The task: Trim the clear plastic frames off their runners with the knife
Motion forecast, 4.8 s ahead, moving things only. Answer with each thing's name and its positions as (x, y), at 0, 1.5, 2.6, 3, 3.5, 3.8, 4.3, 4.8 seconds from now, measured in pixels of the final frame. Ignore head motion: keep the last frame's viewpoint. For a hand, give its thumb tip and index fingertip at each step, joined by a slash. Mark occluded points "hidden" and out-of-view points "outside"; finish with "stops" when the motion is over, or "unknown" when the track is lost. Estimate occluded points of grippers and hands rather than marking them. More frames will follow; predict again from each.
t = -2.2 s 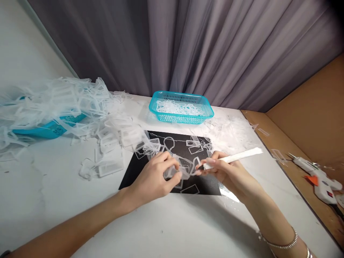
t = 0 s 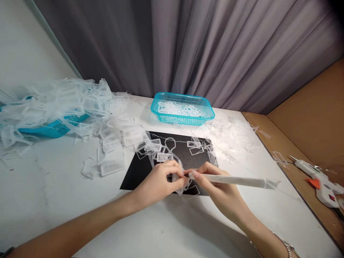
white-wrapped craft knife: (232, 181) (227, 173) (233, 173) (241, 178) (222, 175) (223, 170) (223, 171) (230, 178)
bunch of clear plastic frames on runners: (181, 179) (180, 177) (184, 171) (183, 171) (183, 167) (183, 169) (183, 170) (182, 172)
left hand: (188, 179)/(184, 187) (181, 168)/(181, 178) (179, 172)/(182, 177) (177, 187)/(187, 188) (186, 186)/(191, 173) (184, 179)/(189, 180) (187, 178)/(186, 185) (187, 179)/(185, 188)
right hand: (194, 173)/(201, 186) (198, 175)/(204, 185) (205, 181)/(209, 191) (206, 187)/(207, 198) (196, 175)/(195, 184) (198, 171)/(199, 181) (195, 175)/(198, 184) (199, 173)/(198, 182)

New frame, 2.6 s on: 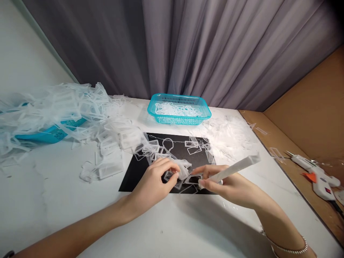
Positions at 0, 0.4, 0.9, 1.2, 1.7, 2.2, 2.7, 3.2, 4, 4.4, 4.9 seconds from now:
white-wrapped craft knife: (228, 171) (235, 176) (218, 173) (219, 168) (219, 170) (225, 176) (222, 171) (224, 168) (230, 178) (229, 184) (224, 193)
left hand: (176, 173)/(179, 177) (175, 187)/(185, 188) (183, 186)/(188, 172) (182, 179)/(187, 180) (184, 178)/(184, 185) (184, 179)/(183, 187) (185, 182)/(182, 192) (184, 177)/(186, 188) (183, 176)/(188, 185) (183, 177)/(184, 189) (180, 180)/(183, 191)
right hand: (201, 180)/(205, 189) (202, 186)/(204, 197) (193, 174)/(192, 183) (195, 171)/(196, 180) (192, 174)/(195, 183) (195, 172)/(194, 181) (195, 177)/(200, 187) (197, 170)/(202, 180) (193, 172)/(199, 185) (192, 177)/(194, 187) (191, 178)/(187, 184)

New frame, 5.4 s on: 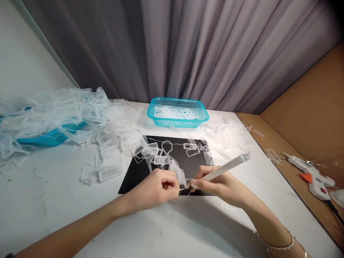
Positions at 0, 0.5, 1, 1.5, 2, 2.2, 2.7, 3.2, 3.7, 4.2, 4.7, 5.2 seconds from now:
white-wrapped craft knife: (219, 171) (229, 165) (239, 156) (215, 161) (204, 165) (205, 164) (203, 168) (204, 166) (212, 97) (206, 139) (200, 157) (199, 157)
bunch of clear plastic frames on runners: (177, 174) (176, 179) (155, 172) (171, 169) (170, 163) (170, 163) (170, 163) (170, 163) (170, 163) (165, 169) (158, 166) (155, 167)
clear rectangular plastic frame: (188, 188) (195, 186) (210, 175) (194, 176) (188, 183) (189, 181) (189, 183) (189, 182) hidden hidden hidden hidden
left hand: (175, 192)/(175, 203) (165, 186)/(160, 194) (150, 163)/(143, 170) (178, 174)/(176, 168) (183, 174)/(179, 186) (183, 174)/(179, 186) (181, 172)/(178, 186) (180, 171)/(179, 184) (156, 148)/(157, 151) (174, 159)/(175, 154) (172, 146)/(170, 146) (169, 142)/(166, 147)
right hand: (193, 183)/(197, 190) (206, 181)/(210, 185) (218, 167)/(225, 172) (203, 163)/(208, 166) (199, 160)/(195, 167) (200, 158)/(197, 165) (197, 162)/(196, 169) (196, 163)/(197, 168) (189, 106)/(193, 110) (184, 142)/(185, 145) (183, 157)/(186, 163) (185, 156)/(187, 163)

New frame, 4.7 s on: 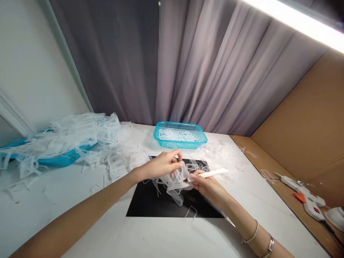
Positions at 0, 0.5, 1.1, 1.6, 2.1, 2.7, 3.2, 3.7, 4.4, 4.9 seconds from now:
white-wrapped craft knife: (207, 174) (207, 175) (209, 174) (216, 168) (205, 181) (209, 183) (207, 186) (212, 194) (212, 217) (202, 229)
bunch of clear plastic frames on runners: (176, 181) (174, 181) (174, 179) (187, 177) (183, 199) (180, 196) (180, 199) (181, 201) (183, 194) (182, 191)
left hand: (183, 164)/(181, 164) (181, 161)/(178, 165) (183, 158)/(179, 160) (192, 163)/(187, 166) (180, 191)/(178, 197) (175, 190)/(176, 201) (177, 193)/(178, 203) (177, 194)/(176, 203) (176, 196)/(179, 200) (179, 195)/(179, 202)
right hand: (193, 175)/(195, 180) (194, 174)/(196, 180) (194, 174)/(194, 179) (203, 166)/(205, 172) (187, 183)/(188, 190) (189, 181)/(188, 188) (187, 183)/(189, 194) (184, 188)/(184, 199) (185, 191)/(185, 202) (183, 203)/(179, 209)

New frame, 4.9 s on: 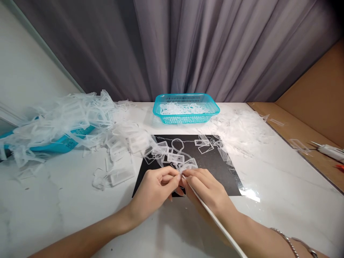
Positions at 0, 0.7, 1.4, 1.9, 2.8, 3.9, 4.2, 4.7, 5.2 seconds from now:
white-wrapped craft knife: (214, 217) (245, 173) (240, 165) (239, 151) (229, 173) (238, 188) (236, 187) (230, 175) (233, 174)
bunch of clear plastic frames on runners: (185, 174) (187, 177) (183, 175) (170, 166) (176, 161) stops
clear rectangular plastic frame: hidden hidden hidden (211, 174) (181, 181) stops
left hand: (183, 178)/(183, 185) (178, 173)/(179, 181) (182, 173)/(178, 186) (160, 148)/(158, 161) (182, 176)/(191, 196) (182, 180)/(179, 183) (180, 182)/(180, 189) (180, 180)/(182, 192) (178, 180)/(183, 191)
right hand: (188, 187)/(183, 194) (202, 165)/(199, 174) (200, 162)/(197, 170) (211, 156)/(219, 167) (192, 172)/(196, 185) (191, 174)/(190, 185) (189, 176)/(188, 186) (192, 170)/(196, 185) (191, 170)/(197, 186)

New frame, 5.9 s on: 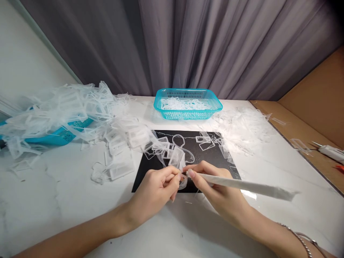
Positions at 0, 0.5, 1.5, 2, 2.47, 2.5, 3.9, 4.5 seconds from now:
white-wrapped craft knife: (239, 184) (239, 197) (226, 163) (225, 166) (229, 168) (229, 168) (232, 188) (228, 166)
right hand: (191, 173)/(187, 182) (190, 176)/(185, 180) (195, 162)/(198, 174) (194, 165)/(199, 181) (192, 168)/(194, 181) (192, 168)/(193, 181) (188, 175)/(184, 182) (193, 166)/(199, 180)

